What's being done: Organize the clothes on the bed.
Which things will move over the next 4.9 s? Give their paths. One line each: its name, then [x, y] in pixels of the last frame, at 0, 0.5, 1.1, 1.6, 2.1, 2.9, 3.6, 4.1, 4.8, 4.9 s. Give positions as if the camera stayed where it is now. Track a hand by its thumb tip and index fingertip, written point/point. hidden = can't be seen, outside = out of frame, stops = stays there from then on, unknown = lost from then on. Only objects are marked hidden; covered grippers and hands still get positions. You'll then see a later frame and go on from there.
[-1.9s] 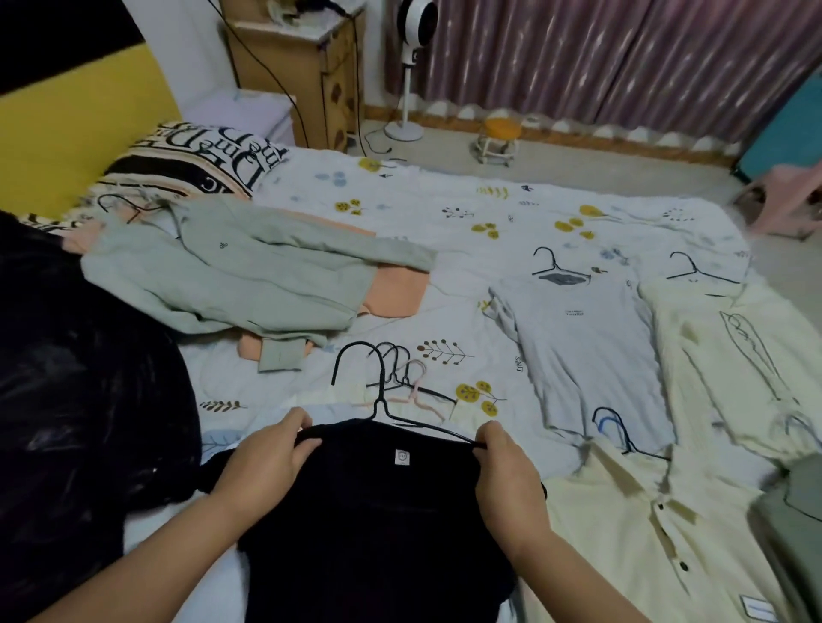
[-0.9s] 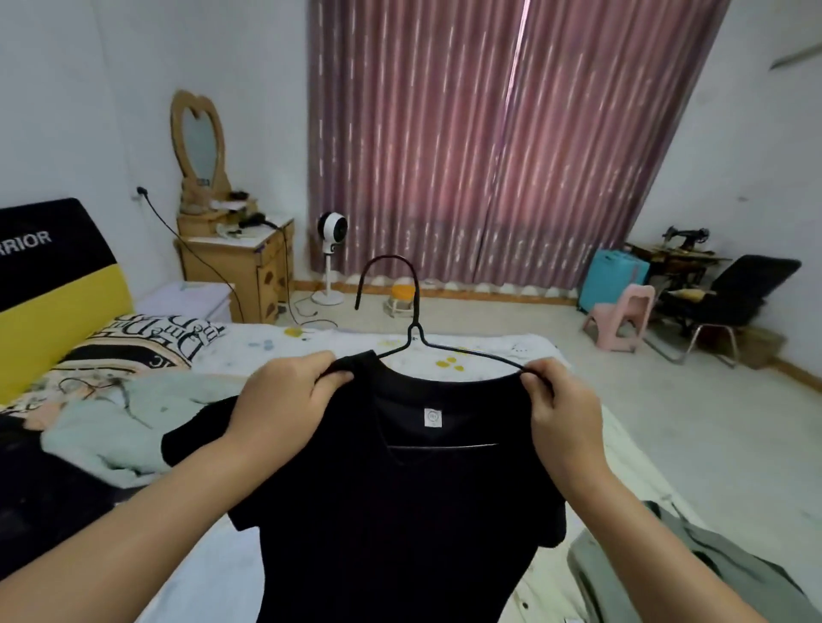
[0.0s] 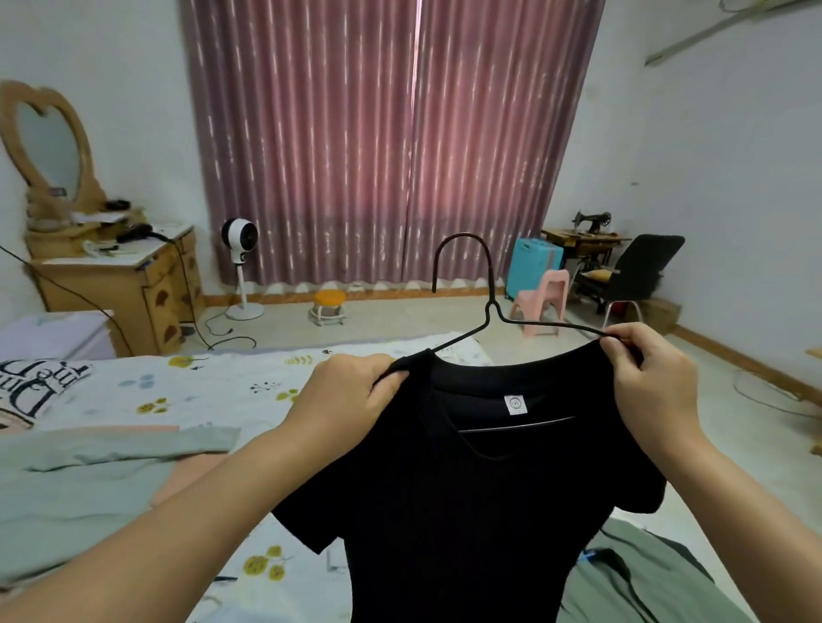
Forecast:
black T-shirt on hanger: [469, 540] [492, 475] [383, 432] [374, 447] [370, 484] stops
left hand: [402, 361]/[381, 387] [415, 360]/[399, 383] [355, 374]/[346, 386] [332, 384]/[317, 375] [343, 471]/[341, 465] outside/[208, 615] outside outside outside outside
right hand: [607, 337]/[593, 331] [550, 353]/[564, 322] [416, 422]/[423, 400] [390, 426]/[394, 409] [387, 459]/[389, 450] [319, 599]/[306, 590] outside/[220, 609] outside/[226, 617] outside outside

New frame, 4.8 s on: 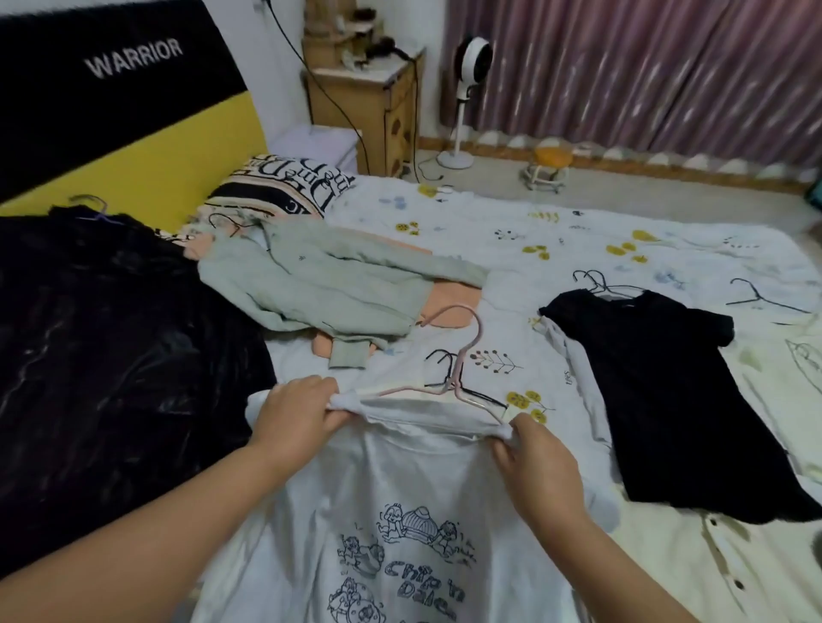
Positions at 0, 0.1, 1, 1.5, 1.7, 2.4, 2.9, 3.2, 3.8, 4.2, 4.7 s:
light gray cartoon T-shirt on pink hanger: [405, 546] [400, 570] outside outside hidden hidden outside outside outside outside [714, 569]
left hand: [357, 398]/[335, 401] [342, 415]/[311, 417] unknown
right hand: [491, 429]/[513, 445] [497, 447]/[518, 464] unknown

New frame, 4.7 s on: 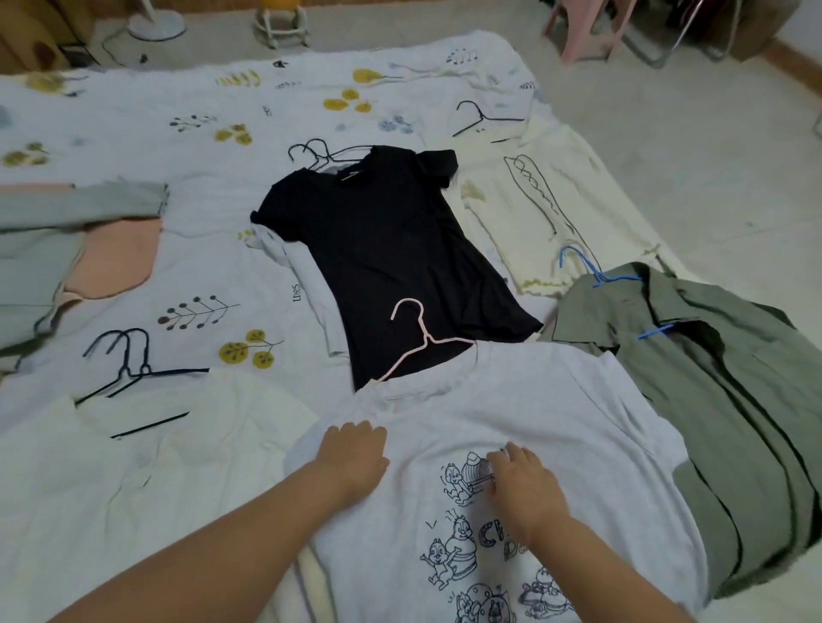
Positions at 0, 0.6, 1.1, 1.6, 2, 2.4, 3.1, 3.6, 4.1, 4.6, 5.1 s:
cream padded jacket on hanger: [128, 501] [128, 501] [128, 501] [128, 501] [128, 501] [242, 500] [153, 570] outside outside outside outside
left hand: [386, 450]/[377, 429] [284, 548]/[295, 521] outside outside [19, 441]/outside outside outside unknown
right hand: [496, 472]/[485, 452] [464, 537]/[459, 518] [299, 558]/[298, 542] [156, 439]/[169, 408] [195, 421]/[209, 349] [179, 417]/[191, 390] outside unknown

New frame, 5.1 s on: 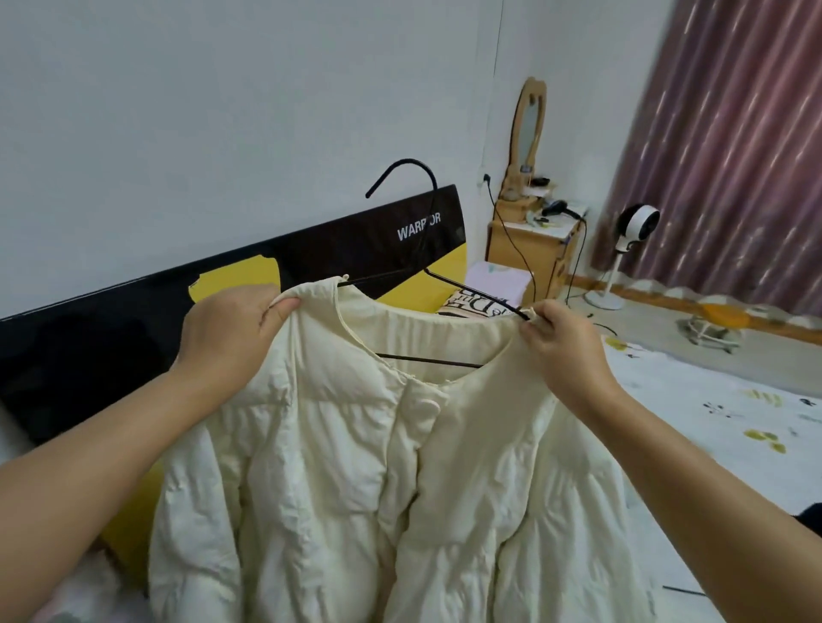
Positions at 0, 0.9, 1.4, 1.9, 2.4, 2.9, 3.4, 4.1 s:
cream padded jacket on hanger: [398, 488] [370, 442] [369, 490] stops
left hand: [294, 297]/[259, 330] [348, 279]/[336, 290] [366, 358]/[373, 337] [398, 360]/[396, 359] [459, 411]/[455, 412] [583, 518]/[577, 516] [651, 597]/[641, 580] [671, 577]/[658, 575]
right hand: [527, 320]/[526, 328] [406, 339]/[425, 331] [382, 372]/[404, 366] [411, 380]/[415, 388] [490, 423]/[495, 428] [647, 553]/[643, 550] outside outside

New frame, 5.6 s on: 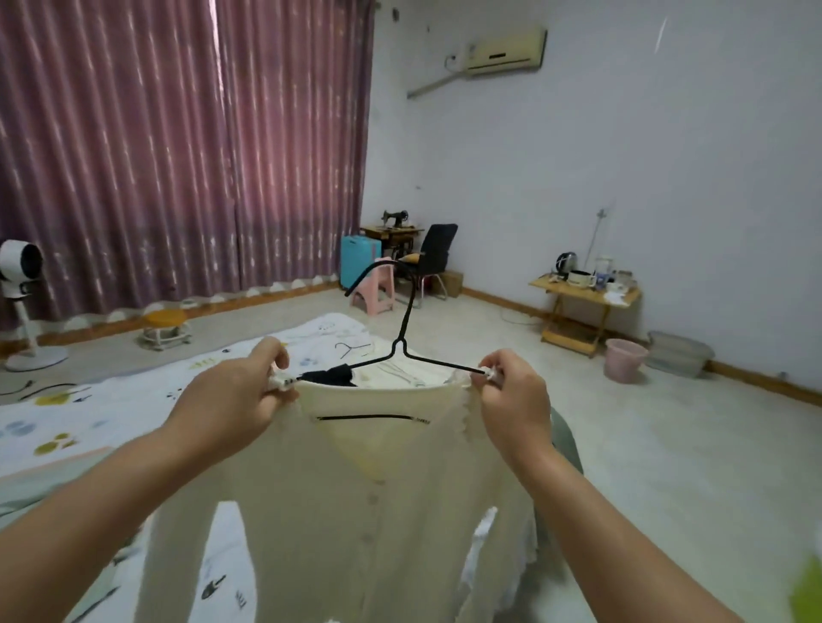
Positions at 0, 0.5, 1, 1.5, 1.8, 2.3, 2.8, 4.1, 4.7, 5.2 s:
cream collared cardigan on hanger: [372, 527] [587, 459] [583, 361] [591, 329] [584, 319] [508, 313] [452, 314] [415, 361] stops
left hand: [294, 382]/[280, 366] [499, 362]/[489, 362] [537, 294]/[528, 292] [552, 269]/[541, 266] [537, 272]/[528, 266] [474, 286]/[466, 293] [414, 286]/[411, 290] [386, 340]/[380, 344] [426, 303]/[412, 304] [454, 320]/[432, 320]
right hand: [481, 372]/[477, 370] [638, 347]/[639, 336] [654, 299]/[661, 306] [634, 265]/[634, 270] [604, 255]/[602, 259] [524, 272]/[524, 274] [461, 273]/[462, 277] [415, 334]/[410, 335] [435, 301]/[425, 301] [462, 310]/[443, 305]

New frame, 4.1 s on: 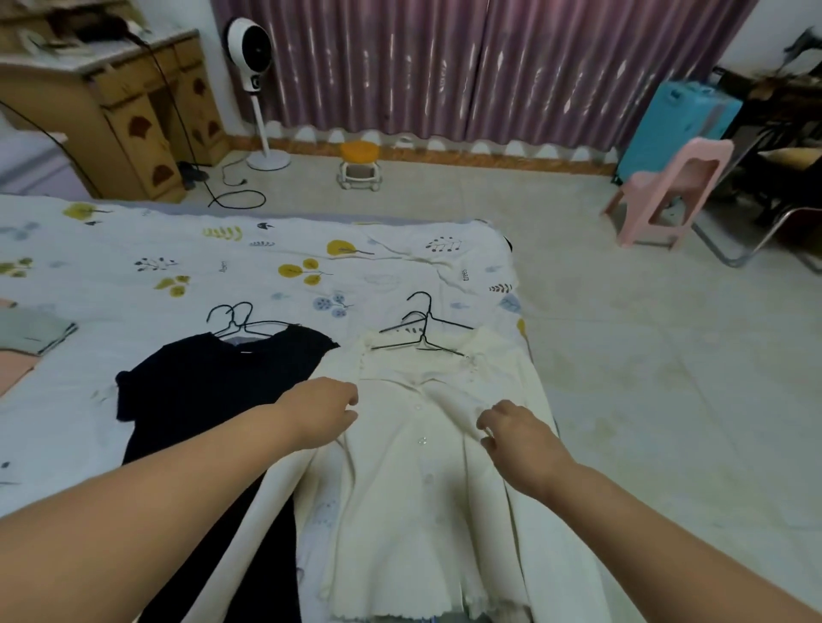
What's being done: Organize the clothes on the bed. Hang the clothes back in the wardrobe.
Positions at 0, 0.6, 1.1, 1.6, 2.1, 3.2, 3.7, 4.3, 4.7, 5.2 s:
left hand: [356, 405]/[354, 393] outside unknown
right hand: [481, 430]/[477, 417] outside/[277, 529] unknown

